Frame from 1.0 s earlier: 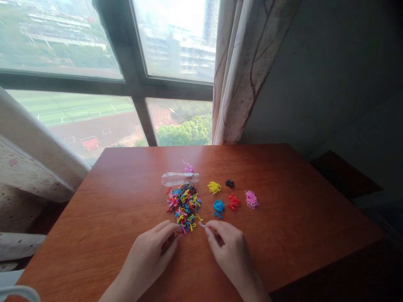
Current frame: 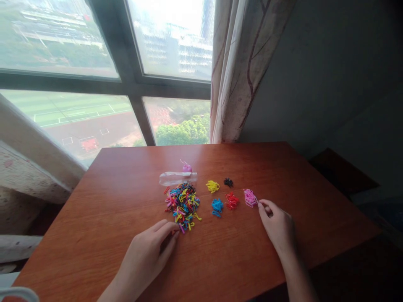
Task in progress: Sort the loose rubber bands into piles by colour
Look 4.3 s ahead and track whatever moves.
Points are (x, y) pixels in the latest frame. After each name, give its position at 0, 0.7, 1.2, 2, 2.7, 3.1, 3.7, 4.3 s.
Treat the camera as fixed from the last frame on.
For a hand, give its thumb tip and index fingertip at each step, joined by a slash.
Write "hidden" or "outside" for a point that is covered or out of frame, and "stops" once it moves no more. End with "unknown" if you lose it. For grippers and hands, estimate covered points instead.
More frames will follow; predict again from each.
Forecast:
pink rubber band: (183, 228) (183, 228) (183, 229) (189, 216) (242, 194) (247, 191) hidden hidden
left hand: (175, 234)/(180, 234) (175, 231)/(181, 224) (176, 232)/(179, 234) (186, 218)/(186, 220) (232, 194)/(233, 195) (245, 192)/(246, 192) (187, 211)/(189, 212) (177, 235)/(180, 235)
right hand: (261, 205)/(260, 204) (209, 228)/(202, 229) (206, 232)/(198, 234) (204, 233)/(198, 237) (204, 233)/(199, 238) (206, 234)/(202, 240) (204, 233)/(197, 236) (198, 233)/(195, 234)

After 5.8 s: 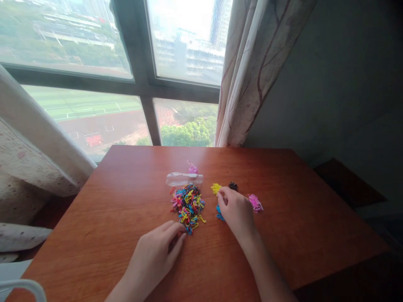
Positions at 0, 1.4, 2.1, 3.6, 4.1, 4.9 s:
blue rubber band: hidden (181, 227) (182, 227) (222, 208) hidden hidden
left hand: (180, 235)/(185, 238) (179, 232)/(182, 229) (179, 233)/(181, 231) (216, 211)/(219, 215) (192, 218)/(196, 221) (188, 236)/(192, 233)
right hand: (221, 194)/(220, 197) (206, 232)/(200, 235) (206, 232)/(201, 236) (205, 234)/(201, 237) (206, 233)/(201, 238) (201, 236)/(196, 239)

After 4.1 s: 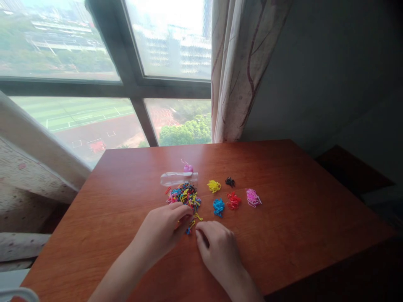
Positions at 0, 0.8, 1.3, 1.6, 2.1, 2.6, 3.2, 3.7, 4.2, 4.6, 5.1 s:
black rubber band: hidden (191, 231) (191, 230) (191, 231) (219, 208) (233, 180) hidden hidden hidden hidden hidden
blue rubber band: hidden (189, 229) (188, 229) (186, 229) (183, 230) (183, 230) (183, 228) (183, 228) (188, 222) (216, 205) hidden
left hand: (187, 218)/(192, 220) (185, 235)/(189, 232) (183, 235)/(187, 234) (179, 232)/(183, 231) (178, 233)/(181, 232) (177, 234)/(181, 234) (178, 233)/(180, 237) (177, 233)/(180, 237) (182, 227)/(185, 230) (209, 209)/(209, 215) (209, 208)/(208, 211)
right hand: (202, 232)/(197, 237) (198, 235)/(193, 238) (197, 234)/(193, 239) (199, 234)/(193, 237) (220, 209)/(216, 209) (238, 181)/(237, 182) (231, 193)/(228, 194) (202, 236)/(195, 239) (201, 239)/(195, 243) stops

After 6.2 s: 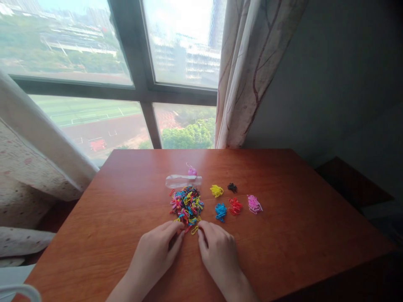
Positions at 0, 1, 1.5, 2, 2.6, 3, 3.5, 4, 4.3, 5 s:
yellow rubber band: (195, 229) (214, 202) (217, 191) hidden hidden hidden hidden hidden hidden hidden
red rubber band: (187, 230) (187, 229) (187, 230) (187, 229) (204, 221) (237, 203) hidden hidden hidden hidden
yellow rubber band: (201, 221) (201, 221) (201, 221) (201, 221) (201, 221) (201, 221) (201, 221) (201, 221) (202, 220) (220, 197)
left hand: (181, 233)/(184, 234) (181, 234)/(184, 237) (180, 236)/(183, 240) (181, 234)/(184, 238) (199, 222)/(201, 227) (231, 205)/(229, 209) (209, 208)/(209, 212) (185, 236)/(188, 240) (186, 235)/(189, 239) (184, 236)/(187, 241)
right hand: (203, 231)/(197, 230) (221, 205)/(217, 205) (222, 190)/(220, 189) (211, 226)/(205, 227) (208, 239)/(202, 244) (209, 240)/(205, 247) (209, 237)/(202, 237) (209, 230)/(205, 221) (209, 227)/(205, 223) (224, 204)/(222, 206)

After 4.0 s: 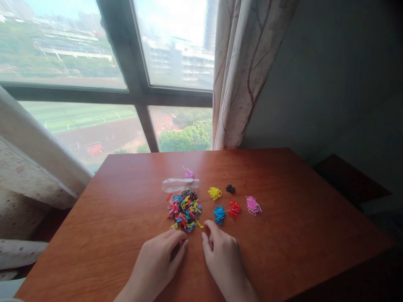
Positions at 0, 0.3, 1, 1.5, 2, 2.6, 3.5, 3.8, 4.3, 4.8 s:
yellow rubber band: (200, 224) (200, 224) (218, 200) (218, 194) hidden hidden hidden hidden hidden hidden
blue rubber band: hidden hidden (191, 226) (191, 226) (191, 226) (190, 228) (188, 231) (188, 232) (217, 221) (222, 216)
left hand: (183, 241)/(186, 245) (184, 240)/(188, 244) (182, 241)/(185, 247) (182, 242)/(184, 250) (181, 239)/(186, 242) (180, 237)/(187, 227) (180, 237)/(185, 235) (183, 236)/(186, 238) stops
right hand: (208, 234)/(204, 225) (207, 231)/(204, 227) (223, 207)/(221, 209) (225, 193)/(223, 195) (213, 221)/(209, 224) (197, 233)/(193, 229) (196, 234)/(191, 234) (195, 236)/(191, 236) (220, 223)/(216, 225) (227, 216)/(225, 218)

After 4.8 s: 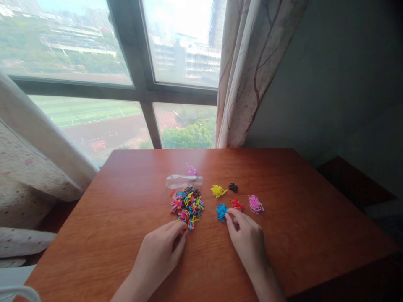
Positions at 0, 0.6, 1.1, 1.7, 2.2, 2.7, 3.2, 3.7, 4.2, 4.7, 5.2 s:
yellow rubber band: hidden hidden hidden (192, 219) (196, 207) (217, 187) hidden hidden hidden hidden hidden
yellow rubber band: hidden hidden hidden hidden hidden (193, 222) (193, 222) (193, 222) (192, 223) (198, 220) (221, 192)
left hand: (183, 233)/(186, 236) (186, 234)/(186, 235) (184, 231)/(186, 230) (186, 225)/(189, 229) (192, 213)/(195, 215) (217, 189)/(218, 191) (200, 203)/(201, 207) (180, 234)/(185, 234) stops
right hand: (230, 214)/(227, 215) (203, 234)/(197, 236) (202, 236)/(196, 239) (202, 237)/(197, 241) (202, 237)/(197, 241) (202, 238)/(196, 241) (203, 237)/(197, 241) (200, 230)/(195, 222) (199, 229)/(195, 232) (206, 223)/(202, 226) (228, 192)/(225, 193)

